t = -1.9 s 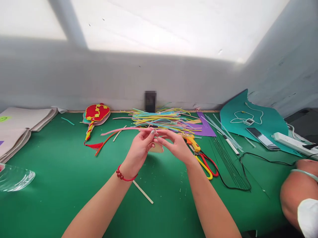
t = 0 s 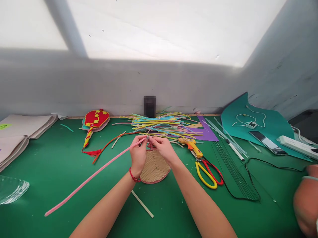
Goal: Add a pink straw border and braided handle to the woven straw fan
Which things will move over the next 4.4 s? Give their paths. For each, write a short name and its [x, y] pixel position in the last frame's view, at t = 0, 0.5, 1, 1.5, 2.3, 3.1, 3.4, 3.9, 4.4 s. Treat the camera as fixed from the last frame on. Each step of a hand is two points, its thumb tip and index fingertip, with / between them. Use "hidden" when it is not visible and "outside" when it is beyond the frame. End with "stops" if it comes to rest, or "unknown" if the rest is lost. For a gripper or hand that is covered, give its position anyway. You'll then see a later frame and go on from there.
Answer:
woven straw fan with pink border: [154, 166] [154, 165] [154, 164] [157, 166] [169, 176] [175, 174] [177, 168] [176, 173] [180, 172]
long pink pipe cleaner: [97, 173] [105, 163] [103, 162] [105, 159] [147, 100] [149, 141] [152, 140] [107, 134] [123, 140]
left hand: [149, 137]/[148, 138] [149, 137]/[148, 137] [149, 137]/[148, 137] [150, 137]/[151, 135] [146, 145]/[145, 147] [151, 147]/[152, 150] [150, 143]/[151, 146] [143, 140]/[144, 142] [150, 146]/[151, 151]
right hand: [150, 137]/[148, 145] [149, 137]/[147, 144] [150, 137]/[147, 142] [152, 135]/[151, 143] [146, 151]/[147, 157] [152, 147]/[151, 155] [159, 137]/[157, 144] [152, 149]/[153, 156] [157, 147]/[156, 154]

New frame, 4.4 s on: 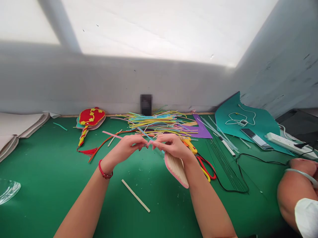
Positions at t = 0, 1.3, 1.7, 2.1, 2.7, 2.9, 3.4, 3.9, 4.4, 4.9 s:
woven straw fan with pink border: [176, 167] [178, 168] [180, 167] [176, 165] [175, 169] [177, 167] [177, 164] [175, 160] [180, 143] [179, 142]
long pink pipe cleaner: [119, 138] [149, 144] [154, 141] [106, 153] [123, 135] [124, 138] [121, 142] [113, 149] [108, 157] [105, 161]
left hand: [146, 144]/[148, 148] [146, 139]/[148, 144] [150, 140]/[153, 145] [141, 147]/[146, 150] [146, 144]/[146, 149] [148, 144]/[149, 152] [149, 146]/[152, 149] [144, 146]/[152, 148] [147, 141]/[151, 142] [147, 141]/[151, 141]
right hand: [153, 144]/[152, 151] [154, 150]/[154, 157] [158, 143]/[157, 150] [154, 144]/[155, 150] [149, 155]/[149, 160] [153, 150]/[153, 156] [155, 142]/[154, 149] [152, 143]/[153, 147] [152, 144]/[150, 148] [150, 145]/[150, 148]

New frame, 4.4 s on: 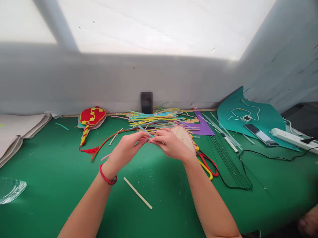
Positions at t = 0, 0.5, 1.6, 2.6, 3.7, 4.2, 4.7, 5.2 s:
woven straw fan with pink border: [181, 141] [179, 139] [181, 138] [185, 143] [187, 144] [180, 141] [187, 144] [186, 143]
long pink pipe cleaner: [108, 156] [105, 160] [116, 139] [113, 132] [117, 148] [117, 149] [116, 150] [118, 140]
left hand: [147, 139]/[151, 140] [147, 139]/[151, 139] [149, 141]/[152, 139] [143, 140]/[149, 143] [149, 142]/[153, 143] [146, 138]/[152, 132] [144, 142]/[149, 143] [145, 142]/[149, 146]
right hand: [152, 142]/[151, 146] [151, 143]/[150, 146] [153, 139]/[152, 144] [152, 140]/[153, 146] [155, 135]/[155, 143] [150, 140]/[153, 147] [154, 136]/[155, 144] [152, 145]/[154, 152]

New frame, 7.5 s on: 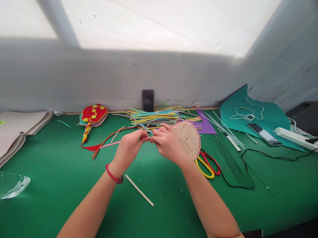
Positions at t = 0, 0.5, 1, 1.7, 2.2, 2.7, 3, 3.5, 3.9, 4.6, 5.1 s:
woven straw fan with pink border: [186, 139] [184, 138] [189, 137] [176, 141] [181, 150] [187, 151] [165, 126] [175, 144] [190, 186] [157, 122] [169, 145]
long pink pipe cleaner: [117, 143] [115, 128] [117, 136] [130, 120] [121, 132] [147, 157] [148, 155] [187, 168] [152, 151] [147, 152] [150, 155]
left hand: [148, 137]/[147, 140] [147, 136]/[147, 137] [150, 140]/[151, 143] [145, 143]/[143, 151] [144, 150]/[140, 160] [147, 154]/[143, 164] [142, 147]/[141, 157] [142, 150]/[141, 161] [148, 159]/[142, 170] [133, 144]/[135, 154] [144, 154]/[143, 162]
right hand: [155, 139]/[151, 144] [154, 140]/[150, 146] [158, 139]/[156, 145] [153, 142]/[149, 141] [149, 161]/[143, 148] unknown

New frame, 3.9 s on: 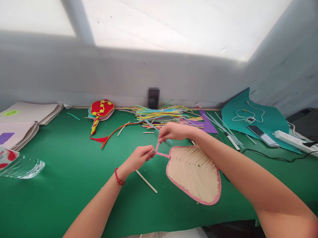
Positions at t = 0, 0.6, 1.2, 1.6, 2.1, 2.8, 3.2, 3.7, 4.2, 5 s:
woven straw fan with pink border: [193, 173] [165, 116] [174, 139] [194, 178] [173, 124] [187, 160] [174, 128] [178, 153] [173, 126] [168, 129]
long pink pipe cleaner: [158, 143] [154, 144] [156, 146] [162, 143] [158, 144] [164, 141] [163, 141] [161, 140] [157, 145] [152, 150]
left hand: [155, 149]/[149, 159] [142, 136]/[143, 145] [151, 146]/[149, 153] [155, 150]/[150, 160] [144, 137]/[145, 146] [154, 148]/[150, 157] [145, 139]/[144, 148] [151, 146]/[150, 154] [143, 138]/[143, 146] [144, 139]/[144, 149]
right hand: [160, 142]/[160, 145] [158, 146]/[155, 148] [163, 148]/[161, 152] [163, 141]/[164, 146] [161, 145]/[162, 150] [169, 136]/[169, 141] [160, 146]/[162, 152] [172, 141]/[171, 144] [159, 147]/[160, 155] [163, 159]/[158, 159]

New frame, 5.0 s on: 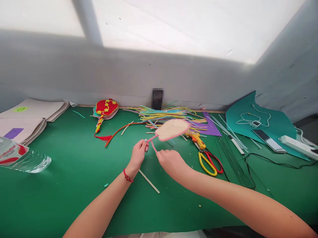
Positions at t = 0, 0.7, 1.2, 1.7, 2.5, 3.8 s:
woven straw fan with pink border: [172, 130] [201, 187] [177, 130] [180, 158] [189, 136] [185, 138]
long pink pipe cleaner: [155, 150] [167, 148] [160, 149] [164, 149] hidden hidden
left hand: [148, 139]/[147, 148] [159, 153]/[153, 162] [150, 140]/[151, 149] [155, 146]/[154, 154] [153, 142]/[153, 151] [150, 141]/[150, 150]
right hand: [167, 159]/[161, 159] [171, 143]/[174, 149] [169, 155]/[166, 156] [175, 150]/[173, 152] unknown

